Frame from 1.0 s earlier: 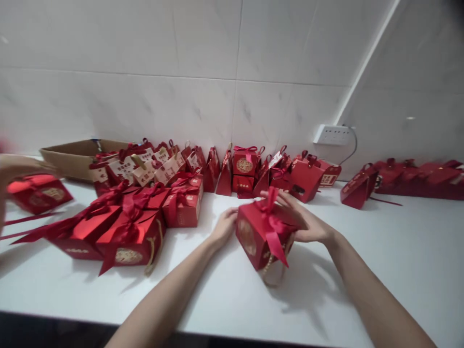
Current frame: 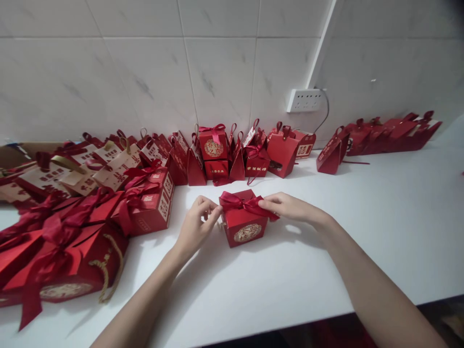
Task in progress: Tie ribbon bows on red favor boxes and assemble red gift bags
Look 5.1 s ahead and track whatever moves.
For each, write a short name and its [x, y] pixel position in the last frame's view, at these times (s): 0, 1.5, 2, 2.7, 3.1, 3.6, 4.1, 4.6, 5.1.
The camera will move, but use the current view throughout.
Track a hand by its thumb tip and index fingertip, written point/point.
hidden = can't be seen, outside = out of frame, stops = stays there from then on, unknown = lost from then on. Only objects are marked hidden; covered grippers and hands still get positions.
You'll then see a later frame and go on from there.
red favor box with ribbon bow and gold cord handles: [244, 218] [239, 224] [238, 224] [238, 225] [237, 226] [240, 232] stops
left hand: [222, 207]/[219, 217] [218, 211]/[212, 222] [212, 208]/[207, 221] [233, 231]/[213, 256] [221, 210]/[213, 222] [229, 220]/[224, 210] [232, 212]/[229, 208] [239, 216]/[229, 209] [238, 215]/[228, 210]
right hand: [254, 203]/[266, 215] [249, 197]/[263, 208] [253, 187]/[262, 205] [254, 218]/[262, 226] [258, 223]/[274, 231] [274, 206]/[285, 230] [236, 259]/[251, 276] [245, 275]/[265, 291] [260, 210]/[276, 221]

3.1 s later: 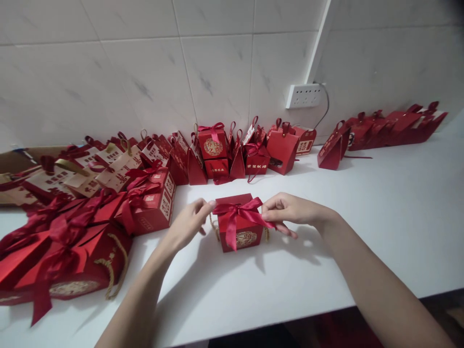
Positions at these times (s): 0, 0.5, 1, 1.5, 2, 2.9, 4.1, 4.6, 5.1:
left hand: [221, 207]/[214, 219] [230, 217]/[225, 208] [232, 209]/[229, 205] [239, 213]/[229, 206] [239, 212]/[229, 207] [226, 207]/[223, 207] unknown
right hand: [258, 219]/[274, 227] [272, 201]/[284, 225] [237, 255]/[252, 271] [246, 270]/[266, 285] [260, 206]/[276, 217] [251, 187]/[258, 199] [242, 199]/[252, 210] [246, 195]/[249, 201] [247, 217]/[259, 227]

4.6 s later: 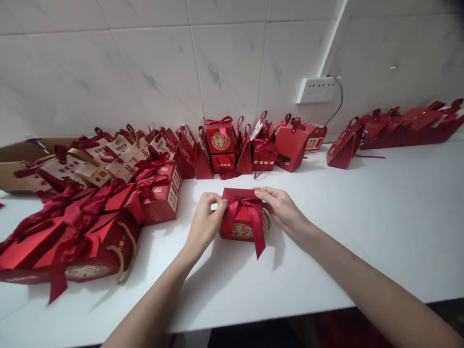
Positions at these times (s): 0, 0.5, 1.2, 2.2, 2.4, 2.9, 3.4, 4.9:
red favor box with ribbon bow and gold cord handles: [241, 216] [239, 215] [236, 225] [233, 229] [234, 228] [234, 226] [229, 220] [239, 231]
left hand: [224, 198]/[222, 208] [231, 206]/[216, 219] [191, 184]/[189, 192] [166, 115]/[165, 178] [233, 201]/[214, 203] [221, 199]/[218, 203] [214, 197]/[213, 202] [220, 216]/[206, 224]
right hand: [254, 190]/[257, 196] [255, 212]/[267, 222] [290, 177]/[309, 186] [292, 107]/[296, 142] [249, 179]/[264, 187] [252, 208]/[259, 207] [261, 210]/[264, 209] [264, 219]/[276, 225]

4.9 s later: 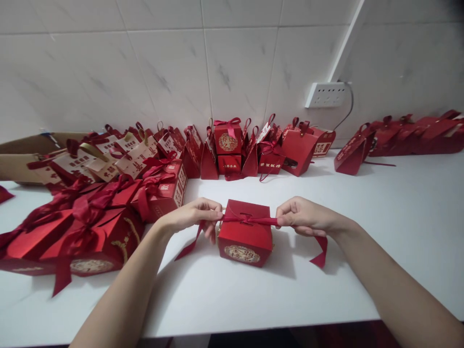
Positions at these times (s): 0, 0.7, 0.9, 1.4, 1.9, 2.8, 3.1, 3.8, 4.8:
red favor box with ribbon bow and gold cord handles: [246, 233] [256, 237] [256, 236] [258, 240] [264, 243] [262, 243] [263, 246] stops
left hand: [226, 216]/[211, 223] [236, 230]/[221, 234] [235, 230]/[231, 222] [243, 211]/[228, 222] [259, 198]/[257, 204] [254, 214]/[250, 222] [257, 206]/[248, 209] [262, 208]/[248, 213] [247, 214]/[241, 221]
right hand: [271, 221]/[283, 228] [269, 210]/[268, 219] [256, 207]/[252, 211] [253, 206]/[249, 199] [254, 211]/[253, 206] [259, 207]/[268, 205] [260, 209]/[266, 208] [257, 208]/[263, 207] [268, 218]/[266, 224]

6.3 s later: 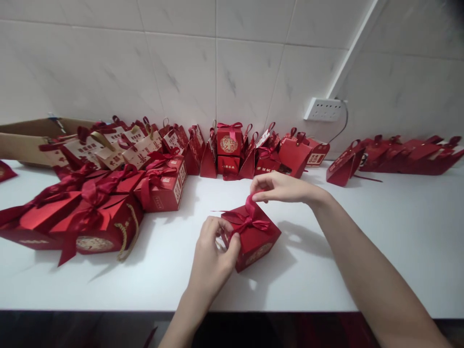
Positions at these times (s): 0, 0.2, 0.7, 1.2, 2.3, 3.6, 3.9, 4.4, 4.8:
red favor box with ribbon bow and gold cord handles: [252, 237] [252, 236] [250, 236] [249, 236] [255, 276] [258, 299] [259, 294] [255, 300] [260, 302]
left hand: [234, 233]/[233, 236] [235, 235]/[237, 234] [240, 226]/[232, 245] [237, 230]/[229, 249] [243, 254]/[245, 252] [253, 273]/[255, 271] [251, 276]/[255, 262] [234, 270]/[236, 274] [237, 269]/[228, 282]
right hand: [252, 202]/[255, 201] [237, 200]/[233, 200] [265, 208]/[283, 234] [259, 216]/[271, 227] [233, 231]/[238, 234] [279, 234]/[282, 240] [265, 217]/[271, 222] [278, 301]/[265, 296] [283, 268]/[286, 290]

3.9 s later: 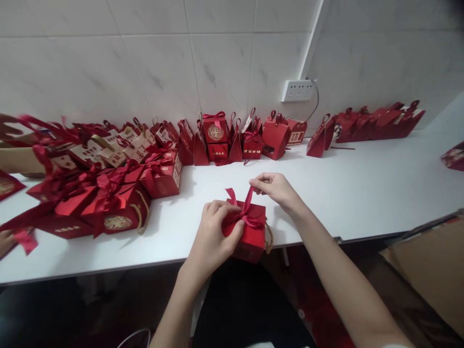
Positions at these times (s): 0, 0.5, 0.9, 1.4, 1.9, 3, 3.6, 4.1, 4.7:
left hand: [238, 219]/[240, 211] [225, 216]/[227, 220] [226, 214]/[222, 226] [225, 218]/[218, 236] [223, 222]/[216, 241] [238, 213]/[243, 213] [239, 218]/[249, 215] [252, 233]/[250, 216] [252, 234]/[250, 215]
right hand: [246, 181]/[253, 186] [256, 228]/[248, 228] [258, 207]/[262, 222] [254, 226]/[264, 232] [264, 214]/[270, 234] [259, 190]/[261, 197] [232, 192]/[240, 193] [224, 207]/[232, 211] [236, 186]/[245, 194]

